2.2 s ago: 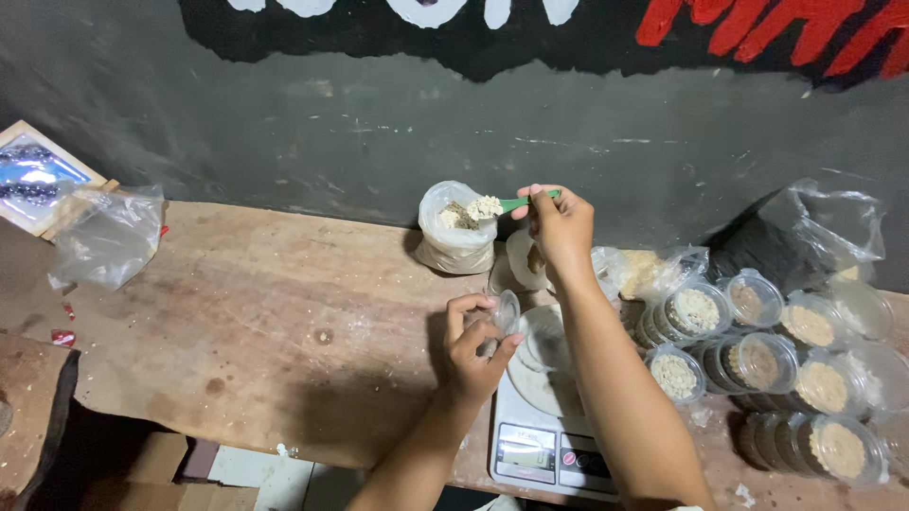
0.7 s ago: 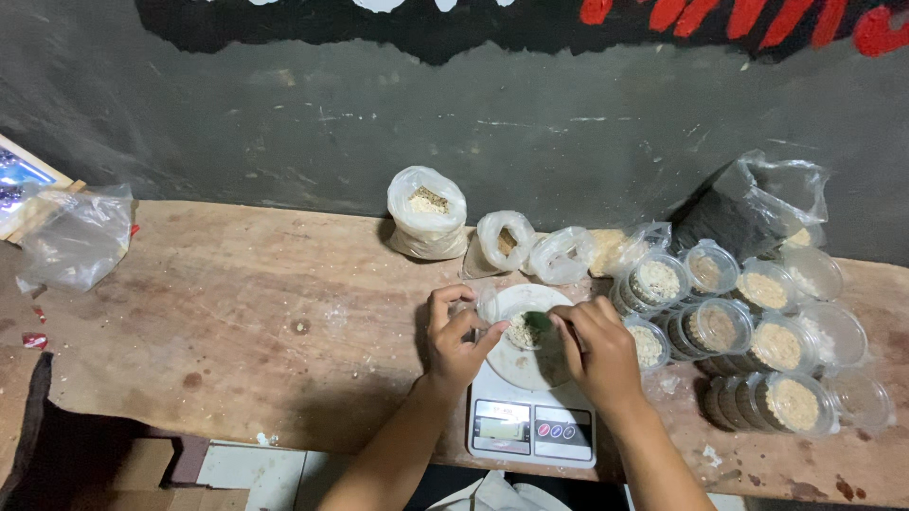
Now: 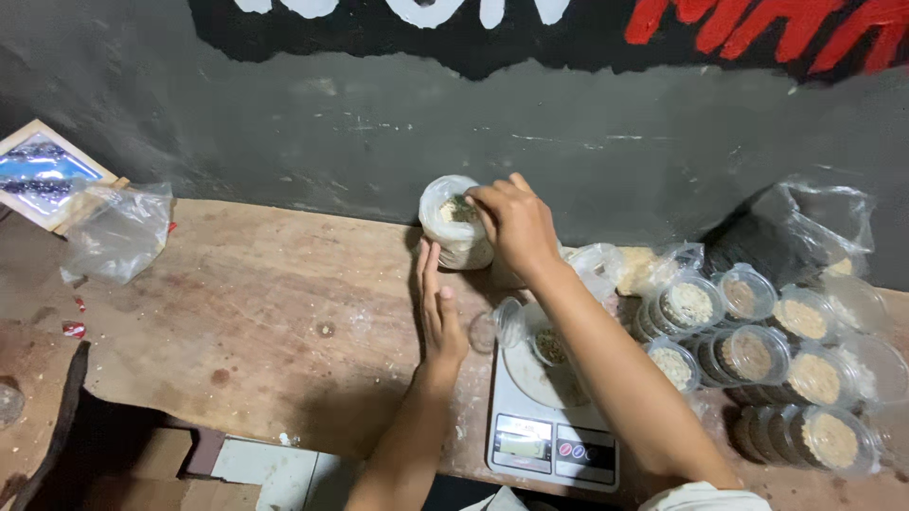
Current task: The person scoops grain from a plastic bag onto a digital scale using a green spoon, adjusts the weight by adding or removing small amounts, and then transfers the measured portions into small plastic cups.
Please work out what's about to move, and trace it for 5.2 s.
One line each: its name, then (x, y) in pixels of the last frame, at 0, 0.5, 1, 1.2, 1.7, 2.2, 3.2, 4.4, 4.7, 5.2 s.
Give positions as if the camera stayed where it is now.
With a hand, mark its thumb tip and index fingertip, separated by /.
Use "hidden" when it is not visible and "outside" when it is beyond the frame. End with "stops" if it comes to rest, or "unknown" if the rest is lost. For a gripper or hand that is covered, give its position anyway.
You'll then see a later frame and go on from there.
green plastic spoon: (470, 202) (467, 203) (468, 207) (470, 207) (483, 202) (494, 199) (585, 334) (466, 210) (474, 211) (487, 216)
left hand: (443, 289)/(435, 244) (441, 287)/(436, 239) (445, 285)/(437, 239) (449, 288)/(441, 240) (438, 290)/(440, 250) (428, 290)/(441, 275) (433, 295)/(447, 289) (454, 284)/(446, 253) (459, 285)/(456, 254) (464, 289)/(460, 254)
right hand: (474, 202)/(469, 200) (476, 186)/(471, 195) (476, 199)/(468, 201) (475, 195)/(467, 199) (498, 187)/(490, 192) (515, 187)/(502, 188) (607, 334)/(595, 330) (475, 203)/(472, 213) (478, 185)/(481, 193) (495, 198)/(490, 208)

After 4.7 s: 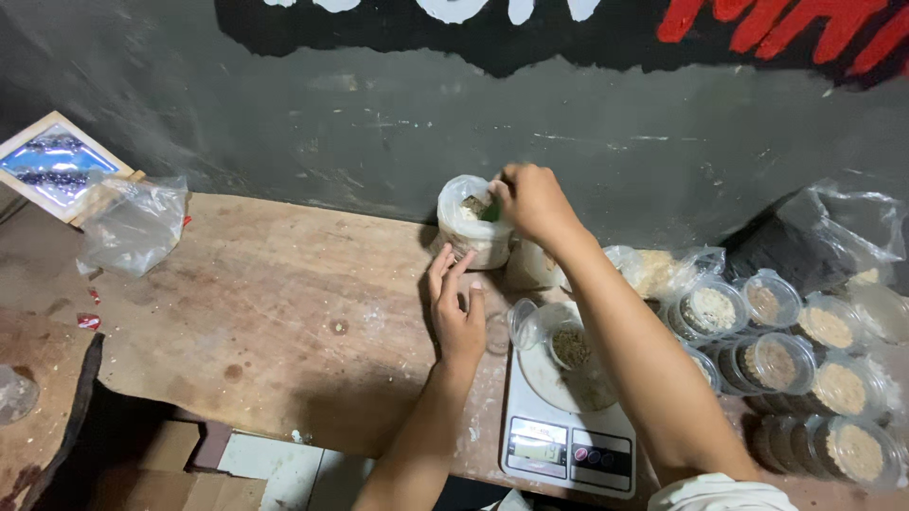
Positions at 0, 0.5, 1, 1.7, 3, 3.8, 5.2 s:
green plastic spoon: (491, 210) (504, 216) (499, 210) (517, 196) (596, 347) (712, 304) (498, 214)
left hand: (475, 285)/(473, 253) (480, 289)/(477, 253) (482, 289)/(478, 252) (474, 291)/(477, 277) (469, 296)/(471, 283) (463, 293)/(469, 280) (481, 291)/(456, 242)
right hand: (496, 183)/(498, 191) (512, 197)/(506, 207) (510, 197)/(502, 204) (546, 182)/(531, 183) (613, 357)/(605, 348) (769, 318)/(747, 311) (507, 196)/(500, 204)

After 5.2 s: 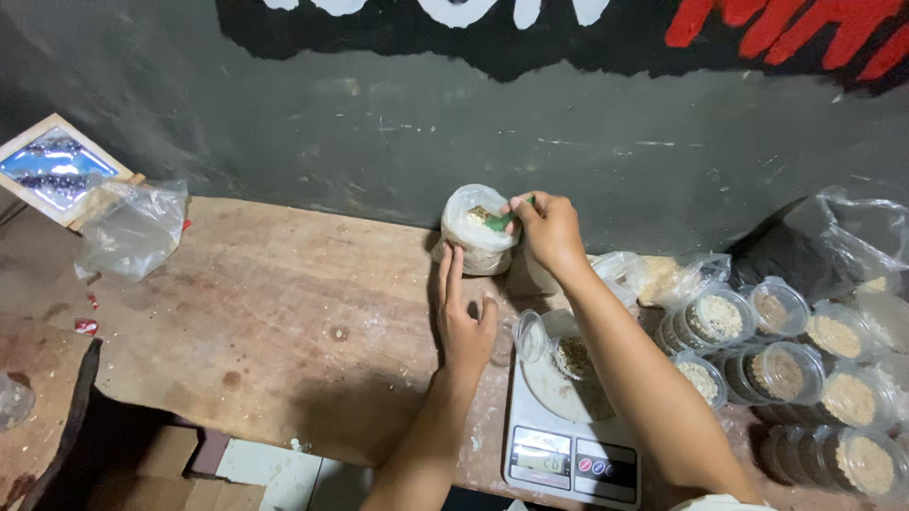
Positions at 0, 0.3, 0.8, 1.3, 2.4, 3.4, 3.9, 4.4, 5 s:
green plastic spoon: (501, 220) (500, 224) (496, 220) (491, 217) (508, 213) (624, 326) (621, 348) (604, 363) (736, 350)
left hand: (485, 298)/(459, 248) (487, 299)/(462, 250) (483, 300)/(460, 248) (489, 300)/(463, 249) (473, 296)/(477, 281) (469, 297)/(473, 289) stops
right hand: (511, 202)/(503, 209) (512, 208)/(502, 216) (508, 202)/(498, 209) (505, 202)/(494, 205) (533, 199)/(519, 199) (654, 316)/(637, 310) (646, 356)/(633, 348) (626, 369)/(614, 360) (792, 372)/(768, 362)

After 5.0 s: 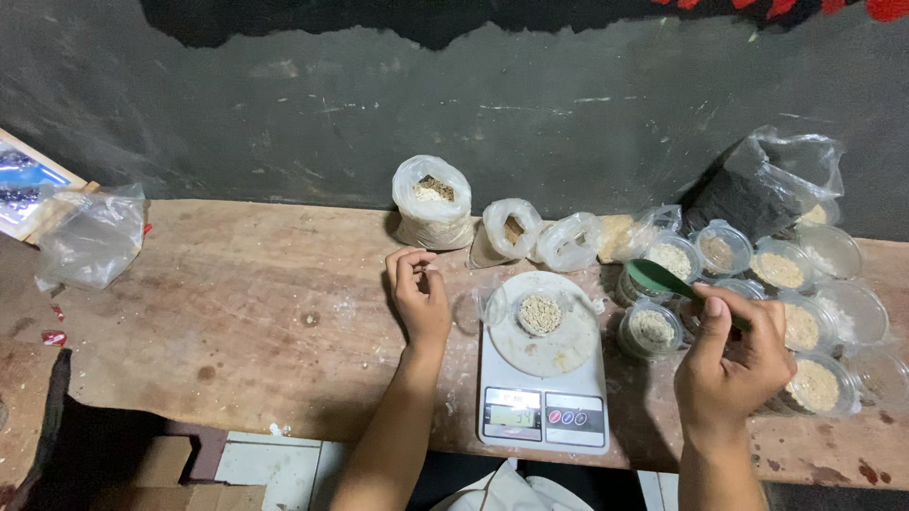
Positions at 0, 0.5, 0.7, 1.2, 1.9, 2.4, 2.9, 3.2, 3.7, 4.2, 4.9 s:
green plastic spoon: (673, 284) (668, 286) (665, 287) (579, 301) (658, 277) (486, 178) (436, 194) (441, 191) (455, 176) (464, 176) (470, 173)
left hand: (426, 271)/(433, 259) (426, 271)/(433, 260) (426, 272)/(434, 260) (428, 270)/(431, 263) (425, 272)/(432, 261) (434, 271)/(404, 223) (447, 268)/(416, 224) stops
right hand: (722, 297)/(703, 291) (717, 296)/(698, 290) (713, 298)/(696, 292) (605, 305)/(594, 303) (701, 285)/(685, 280) (500, 177)/(492, 175) (436, 179)/(436, 190) (450, 171)/(441, 180) (476, 156)/(462, 161) (486, 158)/(471, 162) (497, 157)/(480, 161)

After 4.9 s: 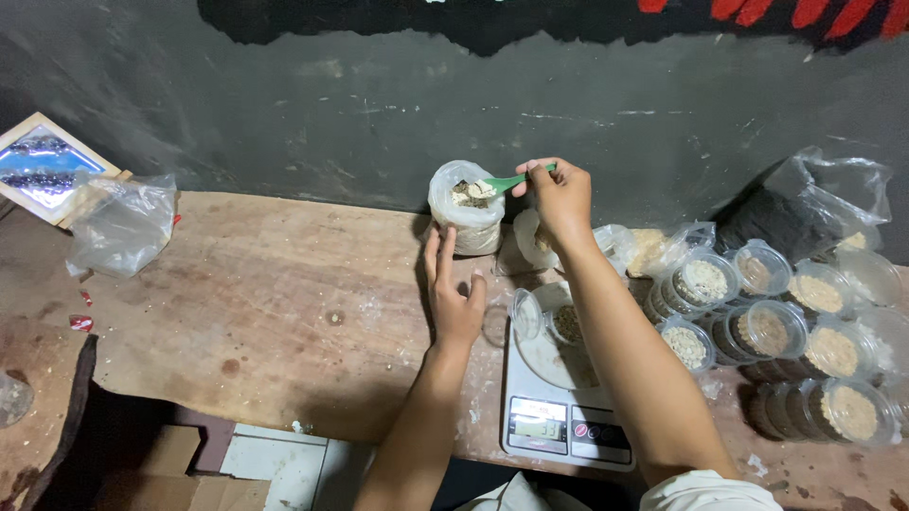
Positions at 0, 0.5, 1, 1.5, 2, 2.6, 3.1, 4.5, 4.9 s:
green plastic spoon: (506, 182) (520, 184) (601, 255) (607, 318) (606, 325) (597, 334) (597, 331) (590, 324) (615, 295)
left hand: (476, 275)/(453, 230) (475, 277)/(453, 230) (470, 278)/(452, 233) (465, 280)/(455, 240) (464, 279)/(457, 244) (463, 280)/(459, 250) (463, 281)/(461, 253) (464, 281)/(464, 257) (465, 279)/(459, 246)
right hand: (533, 168)/(516, 170) (552, 170)/(537, 170) (644, 245)/(624, 243) (640, 312)/(622, 312) (645, 327)/(628, 322) (624, 335)/(611, 333) (626, 333)/(610, 330) (611, 327)/(602, 325) (643, 295)/(628, 291)

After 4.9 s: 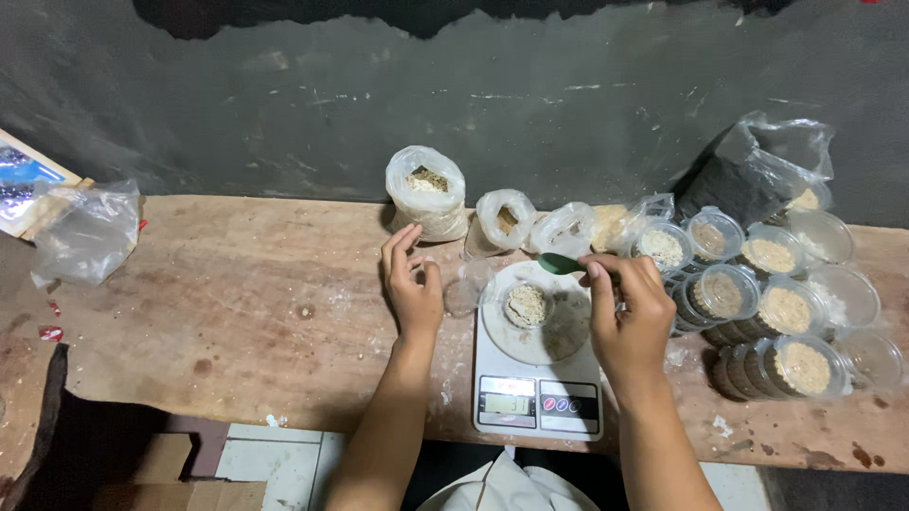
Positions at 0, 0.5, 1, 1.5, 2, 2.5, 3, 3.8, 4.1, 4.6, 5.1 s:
green plastic spoon: (567, 264) (555, 288) (474, 172) (443, 186) (447, 179) (500, 187) (550, 293) (440, 189) (444, 179) (477, 169) (554, 253)
left hand: (429, 262)/(421, 230) (429, 263)/(424, 232) (430, 261)/(418, 226) (431, 261)/(420, 225) (434, 263)/(410, 221) (430, 261)/(418, 236) (430, 262)/(423, 243) (437, 262)/(407, 214) (438, 261)/(413, 214) (431, 257)/(436, 250) (433, 260)/(438, 255)
right hand: (593, 263)/(578, 260) (575, 286)/(564, 286) (494, 166)/(484, 165) (459, 169)/(450, 175) (470, 161)/(457, 165) (535, 175)/(520, 171) (574, 288)/(562, 288) (447, 176)/(440, 178) (456, 163)/(447, 168) (502, 152)/(490, 153) (590, 236)/(572, 239)

